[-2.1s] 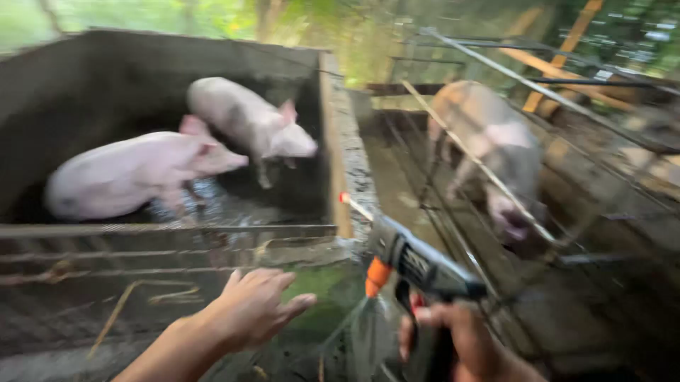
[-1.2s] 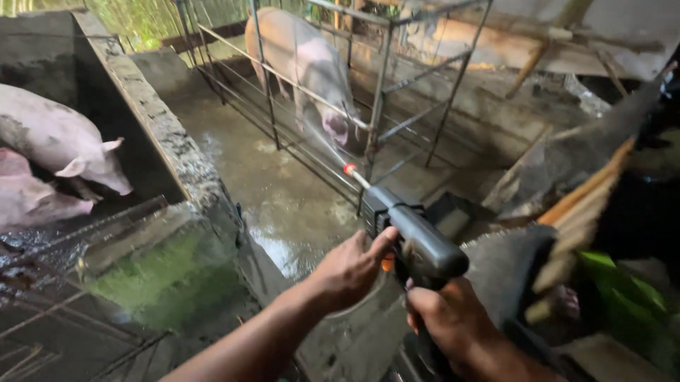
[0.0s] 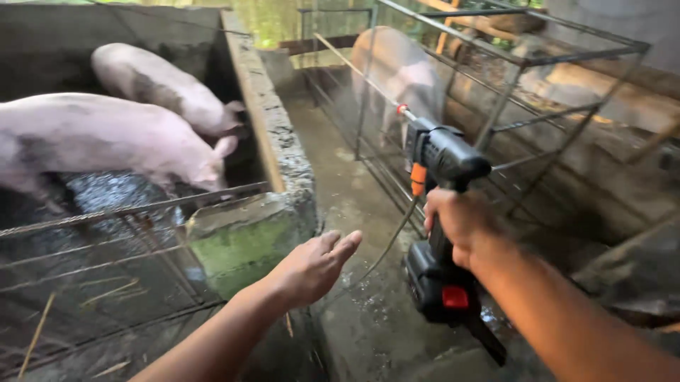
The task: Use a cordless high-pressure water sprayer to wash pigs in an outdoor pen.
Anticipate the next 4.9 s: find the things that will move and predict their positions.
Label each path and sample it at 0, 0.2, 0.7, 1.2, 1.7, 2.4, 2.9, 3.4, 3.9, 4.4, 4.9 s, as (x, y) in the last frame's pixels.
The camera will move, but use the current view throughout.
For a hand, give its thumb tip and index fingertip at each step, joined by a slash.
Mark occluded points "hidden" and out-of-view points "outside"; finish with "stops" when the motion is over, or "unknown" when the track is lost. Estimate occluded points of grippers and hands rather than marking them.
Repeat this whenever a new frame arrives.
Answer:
black cordless pressure sprayer: (446, 170) (427, 150) (400, 122) (346, 102) (326, 87) (330, 86) (340, 70) (354, 37) (371, 8) (374, 10) (370, 40)
left hand: (349, 253)/(355, 239) (291, 244)/(292, 251) (276, 208)/(269, 223) (295, 147)/(294, 166) (312, 116)/(313, 129) (300, 115)/(297, 130) (299, 113)/(296, 131) (297, 114)/(294, 129) (292, 124)/(300, 123) (298, 116)/(291, 125) (299, 127)/(298, 130)
right hand: (429, 204)/(429, 209) (415, 182)/(416, 178) (385, 151)/(386, 144) (333, 123)/(336, 122) (317, 111)/(318, 116) (320, 108)/(321, 110) (331, 91)/(332, 92) (346, 58)/(348, 58) (364, 29)/(367, 29) (364, 33)/(368, 31) (367, 60)/(368, 63)

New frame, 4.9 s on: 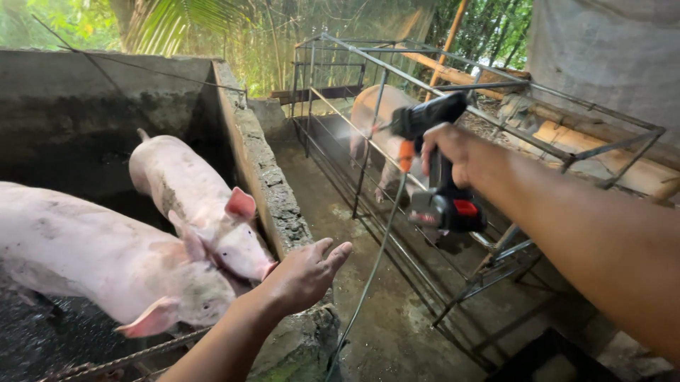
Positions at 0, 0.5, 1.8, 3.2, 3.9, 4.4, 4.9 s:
black cordless pressure sprayer: (428, 123) (437, 209) outside outside outside outside outside
left hand: (346, 253)/(336, 244) (374, 298)/(353, 288) outside outside outside outside outside
right hand: (423, 147)/(425, 150) (434, 244)/(437, 249) outside outside outside outside outside

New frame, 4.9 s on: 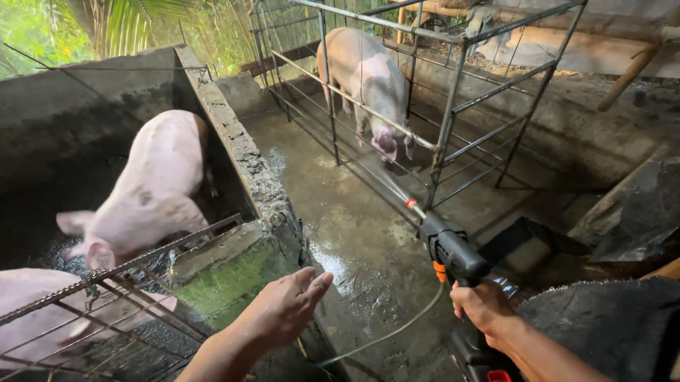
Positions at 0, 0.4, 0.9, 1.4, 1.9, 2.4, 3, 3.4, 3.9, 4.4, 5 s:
black cordless pressure sprayer: (457, 258) (452, 254) (438, 238) (429, 235) (441, 229) (452, 242) (456, 262) (447, 261) (455, 252) (456, 241) (456, 234)
left hand: (328, 276)/(316, 286) (325, 271)/(310, 289) (394, 76)/(379, 76) (545, 43)/(559, 21) (339, 254)/(321, 228) (330, 251)/(312, 230) (328, 256)/(312, 239) (329, 259)/(311, 243) stops
right hand: (454, 294)/(454, 294) (448, 288)/(446, 288) (435, 274)/(436, 275) (431, 274)/(429, 270) (437, 264)/(437, 265) (446, 276)/(450, 283) (447, 300)/(453, 309) (448, 304)/(449, 305) (448, 289)/(450, 294) (444, 280)/(450, 284) (448, 273)/(450, 275)

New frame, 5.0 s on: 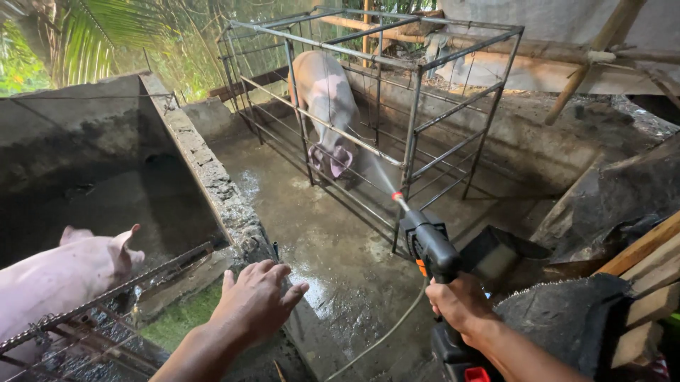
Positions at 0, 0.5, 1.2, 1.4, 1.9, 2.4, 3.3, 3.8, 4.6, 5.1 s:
black cordless pressure sprayer: (433, 250) (436, 240) (438, 240) (439, 243) (470, 255) (537, 217) (523, 166) (515, 156) stops
left hand: (304, 286)/(286, 270) (306, 279)/(287, 263) (307, 278)/(289, 263) (300, 280)/(283, 264) (300, 281)/(284, 266) (307, 297)/(287, 280) (365, 326)/(335, 311) (469, 270)/(431, 257) (474, 274)/(430, 260) (467, 280)/(426, 264)
right hand: (430, 290)/(432, 292) (430, 277)/(432, 282) (430, 277)/(431, 279) (432, 277)/(431, 275) (459, 287)/(461, 290) (536, 249)/(534, 244) (517, 184)/(521, 190) (504, 182)/(497, 182) stops

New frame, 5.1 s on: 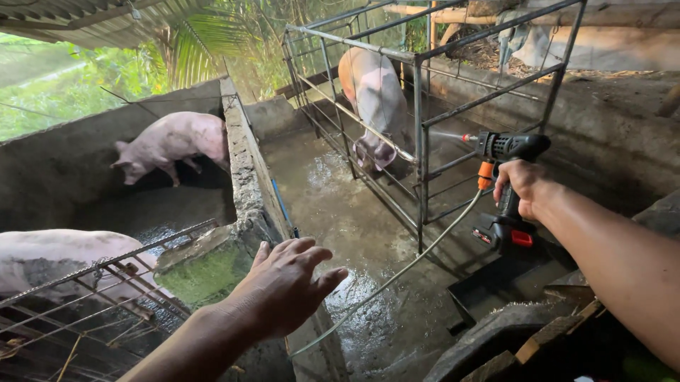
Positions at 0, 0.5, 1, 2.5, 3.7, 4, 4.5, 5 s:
black cordless pressure sprayer: (510, 151) (509, 152) (516, 155) (507, 190) (507, 182) (508, 181) (501, 186) (492, 191)
left hand: (341, 275)/(328, 257) (342, 272)/(328, 256) (344, 273)/(329, 257) (337, 275)/(324, 258) (379, 238)/(365, 220) (375, 240)/(359, 221) stops
right hand: (497, 179)/(494, 181) (495, 181)/(493, 180) (499, 183)/(496, 178) (508, 216)/(511, 219) (500, 209)/(501, 212) (502, 210)/(506, 213) (497, 215)/(503, 222) (494, 219)/(501, 224)

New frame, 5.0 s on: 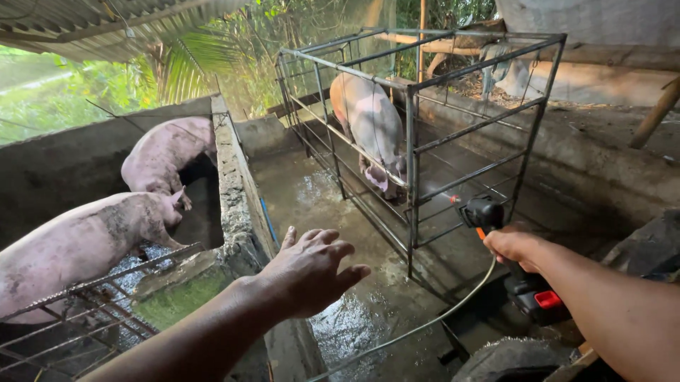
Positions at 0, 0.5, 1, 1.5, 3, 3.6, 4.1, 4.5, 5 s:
black cordless pressure sprayer: (484, 216) (473, 223) (490, 194) (487, 193) (429, 214) (439, 204) (502, 180) (504, 176) (510, 175)
right hand: (487, 245)/(494, 250) (483, 251)/(489, 254) (485, 227)/(488, 226) (483, 226)/(476, 225) (449, 247)/(448, 245) (452, 237)/(457, 241) (492, 203)/(493, 205) (493, 199)/(492, 203) (496, 200)/(496, 203)

